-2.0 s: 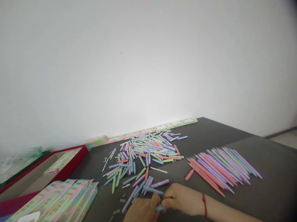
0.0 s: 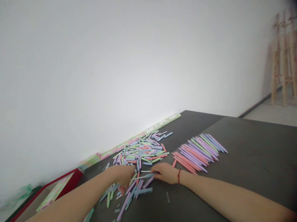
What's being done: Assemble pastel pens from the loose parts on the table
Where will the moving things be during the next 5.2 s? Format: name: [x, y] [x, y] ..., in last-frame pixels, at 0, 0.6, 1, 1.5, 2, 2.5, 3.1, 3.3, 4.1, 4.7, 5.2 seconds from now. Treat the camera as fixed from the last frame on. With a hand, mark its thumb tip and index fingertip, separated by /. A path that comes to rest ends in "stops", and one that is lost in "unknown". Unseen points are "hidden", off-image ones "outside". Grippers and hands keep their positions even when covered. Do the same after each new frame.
blue pen tip section: [150, 176] [149, 175] [148, 172] [145, 186] [146, 183] [153, 160] [153, 168] [149, 180] [148, 176] stops
white ink refill: [140, 178] [141, 176] [143, 163] [135, 179] [137, 180] [146, 152] [145, 164] [141, 172] [142, 166] stops
blue pen barrel: hidden [117, 190] [126, 196] [134, 188] [136, 186] [141, 175] [136, 188] stops
left hand: [126, 187]/[134, 180] [130, 193]/[136, 186] [132, 179]/[130, 176] [133, 180]/[130, 178] [142, 181]/[140, 179] [144, 189]/[145, 182] [138, 181]/[137, 181] [145, 184]/[142, 185] [137, 182]/[137, 180] stops
right hand: [154, 177]/[151, 176] [154, 177]/[152, 176] [149, 178]/[146, 180] [145, 196]/[145, 193] [146, 190]/[142, 187] [149, 162]/[151, 168] [151, 173]/[151, 175] [146, 185]/[145, 186] [141, 182]/[139, 184] [139, 181]/[139, 183] [143, 183]/[139, 183]

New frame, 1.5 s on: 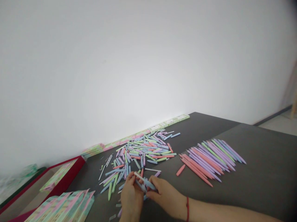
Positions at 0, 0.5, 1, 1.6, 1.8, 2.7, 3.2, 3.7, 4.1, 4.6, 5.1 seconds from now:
blue pen tip section: [150, 185] [151, 182] [160, 159] [159, 167] [154, 179] [154, 176] stops
white ink refill: [139, 176] [141, 178] [153, 149] [150, 161] [146, 170] [148, 164] stops
blue pen barrel: [142, 187] [145, 185] [152, 174] [146, 189] stops
small pen click mechanism: hidden hidden hidden [143, 185] [143, 184] [142, 180] [142, 180] [142, 181] [145, 182] [147, 182] [147, 180]
left hand: [137, 176]/[134, 173] [145, 179]/[144, 176] [147, 187]/[148, 180] [143, 179]/[141, 178] [149, 183]/[147, 183] [142, 179]/[142, 177] [140, 178]/[141, 177] [141, 179]/[143, 178] [146, 183]/[145, 177] [144, 185]/[147, 180] [145, 179]/[145, 176]
right hand: [149, 195]/[149, 193] [150, 189]/[146, 186] [156, 161]/[158, 166] [157, 172]/[155, 174] [151, 184]/[150, 185] [146, 181]/[143, 182] [145, 179]/[143, 181] [147, 182]/[143, 181] [146, 180]/[148, 184] [145, 182]/[150, 187] [147, 180]/[150, 186]

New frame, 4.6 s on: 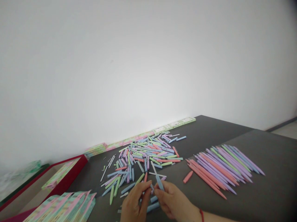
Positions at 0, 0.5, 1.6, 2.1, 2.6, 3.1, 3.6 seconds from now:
blue pen tip section: [160, 183] [161, 181] [160, 183] [165, 172] [165, 172] [165, 174] [164, 175]
white ink refill: [155, 169] [155, 169] [152, 170] [159, 162] [159, 160] [161, 162] [159, 164]
blue pen barrel: [154, 199] [154, 199] [154, 199] [154, 199] [154, 190] [154, 194] [153, 191]
small pen click mechanism: [152, 187] [152, 186] [154, 189] [155, 181] [157, 175] [156, 179] [152, 179]
left hand: [150, 191]/[152, 186] [151, 184]/[150, 181] [151, 185]/[154, 188] [154, 200]/[159, 198] [153, 187]/[152, 186] [156, 194]/[161, 196] [158, 193]/[161, 190]
right hand: [151, 188]/[155, 194] [153, 186]/[156, 192] [152, 192]/[157, 196] [157, 178]/[162, 181] [157, 178]/[160, 181] [156, 181]/[158, 183] [156, 184]/[152, 182]

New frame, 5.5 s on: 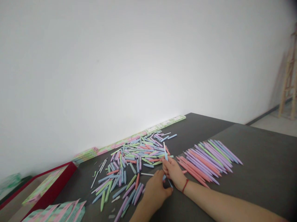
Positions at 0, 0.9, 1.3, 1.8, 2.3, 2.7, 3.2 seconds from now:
blue pen tip section: [166, 157] [152, 173] [153, 175] [153, 180] [152, 178] [152, 180] [154, 188]
white ink refill: [164, 147] [146, 163] [144, 169] [143, 177] [142, 181] [144, 184] hidden
blue pen barrel: [164, 178] [136, 181] [137, 187] [147, 195] hidden hidden hidden
left hand: [170, 190]/[169, 177] [148, 183]/[145, 176] [144, 191]/[150, 187] [150, 203]/[157, 197] [136, 191]/[141, 190] [136, 193]/[142, 190] [147, 197]/[153, 191]
right hand: [161, 158]/[162, 163] [146, 178]/[149, 185] [151, 185]/[154, 191] [149, 184]/[157, 195] [155, 178]/[158, 183] [157, 181]/[157, 183] [158, 187]/[158, 188]

